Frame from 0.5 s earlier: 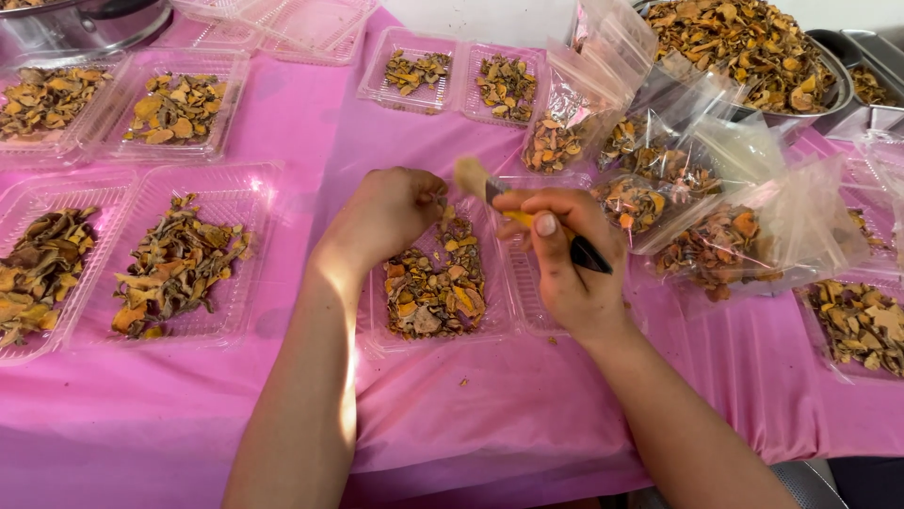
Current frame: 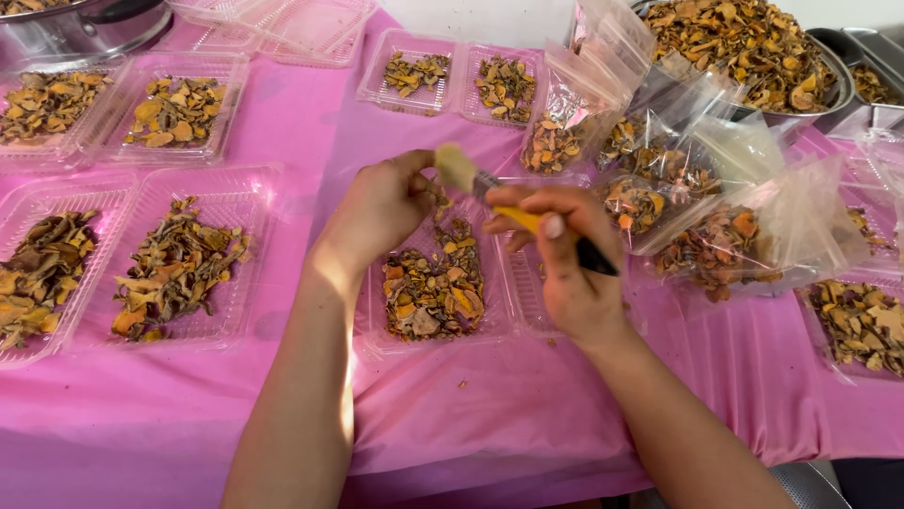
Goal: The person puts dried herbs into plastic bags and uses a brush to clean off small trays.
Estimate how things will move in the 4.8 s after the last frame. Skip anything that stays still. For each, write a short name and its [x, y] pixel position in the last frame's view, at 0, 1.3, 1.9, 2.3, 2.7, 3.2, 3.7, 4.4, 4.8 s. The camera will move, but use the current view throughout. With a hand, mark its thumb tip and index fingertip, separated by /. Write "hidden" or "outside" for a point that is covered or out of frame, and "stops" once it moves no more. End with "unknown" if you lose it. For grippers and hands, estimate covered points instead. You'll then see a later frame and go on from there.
yellow-handled brush: [511, 206] [535, 204] [789, 284] [765, 331] [786, 353] [767, 351] [766, 350] [765, 329] [717, 130]
open clear clamshell tray with dried herbs: [497, 266] [497, 266] [503, 274] [468, 318] [476, 289] [426, 316] [451, 298] [446, 270] [460, 261]
left hand: [427, 203]/[444, 166] [437, 175]/[445, 112] [492, 198]/[507, 198] [423, 219]/[432, 194] [394, 223]/[399, 205] [314, 268]/[315, 284] [391, 348]/[378, 301] [430, 301]/[451, 301] [567, 205]/[554, 203]
right hand: [553, 211]/[523, 205] [580, 208]/[542, 196] outside/[901, 320] outside/[878, 366] outside outside/[876, 372] outside/[872, 367] outside/[882, 342] [809, 114]/[755, 109]

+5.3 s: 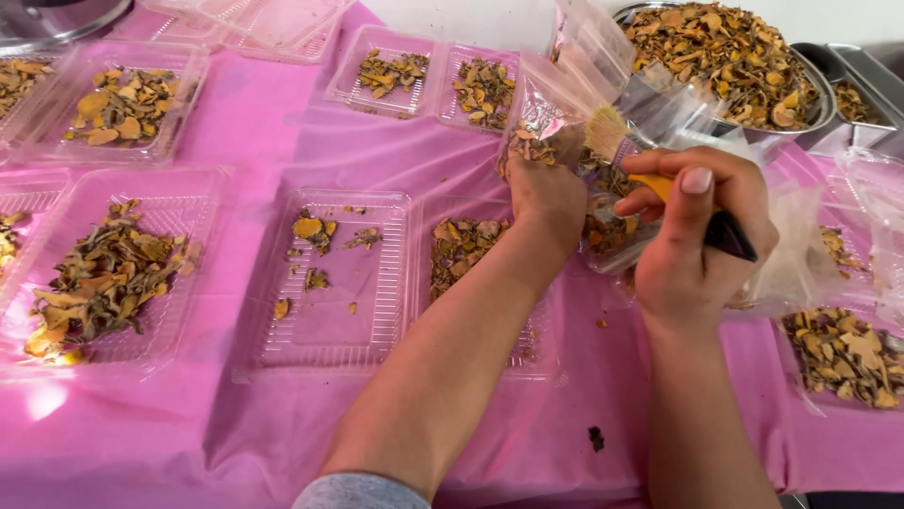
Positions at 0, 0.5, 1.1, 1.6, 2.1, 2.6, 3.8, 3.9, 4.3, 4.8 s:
yellow-handled brush: [653, 175] [661, 184] [518, 234] [537, 227] [547, 228] [495, 242] [534, 229] [535, 229] [524, 261] [539, 242]
left hand: [558, 219]/[552, 214] [519, 185]/[528, 186] [440, 200]/[469, 158] [436, 252]/[452, 241] [449, 211]/[452, 230] [444, 187]/[472, 184] [459, 218]/[460, 227] [465, 216]/[464, 225] [461, 205]/[451, 222] [458, 284]/[448, 283]
right hand: [699, 172]/[664, 170] [763, 200]/[707, 193] [567, 244]/[533, 241] [562, 219]/[543, 225] [588, 223]/[558, 221] [522, 256]/[496, 260] [562, 238]/[541, 231] [564, 241]/[542, 232] [552, 245]/[516, 258] [570, 232]/[541, 236]

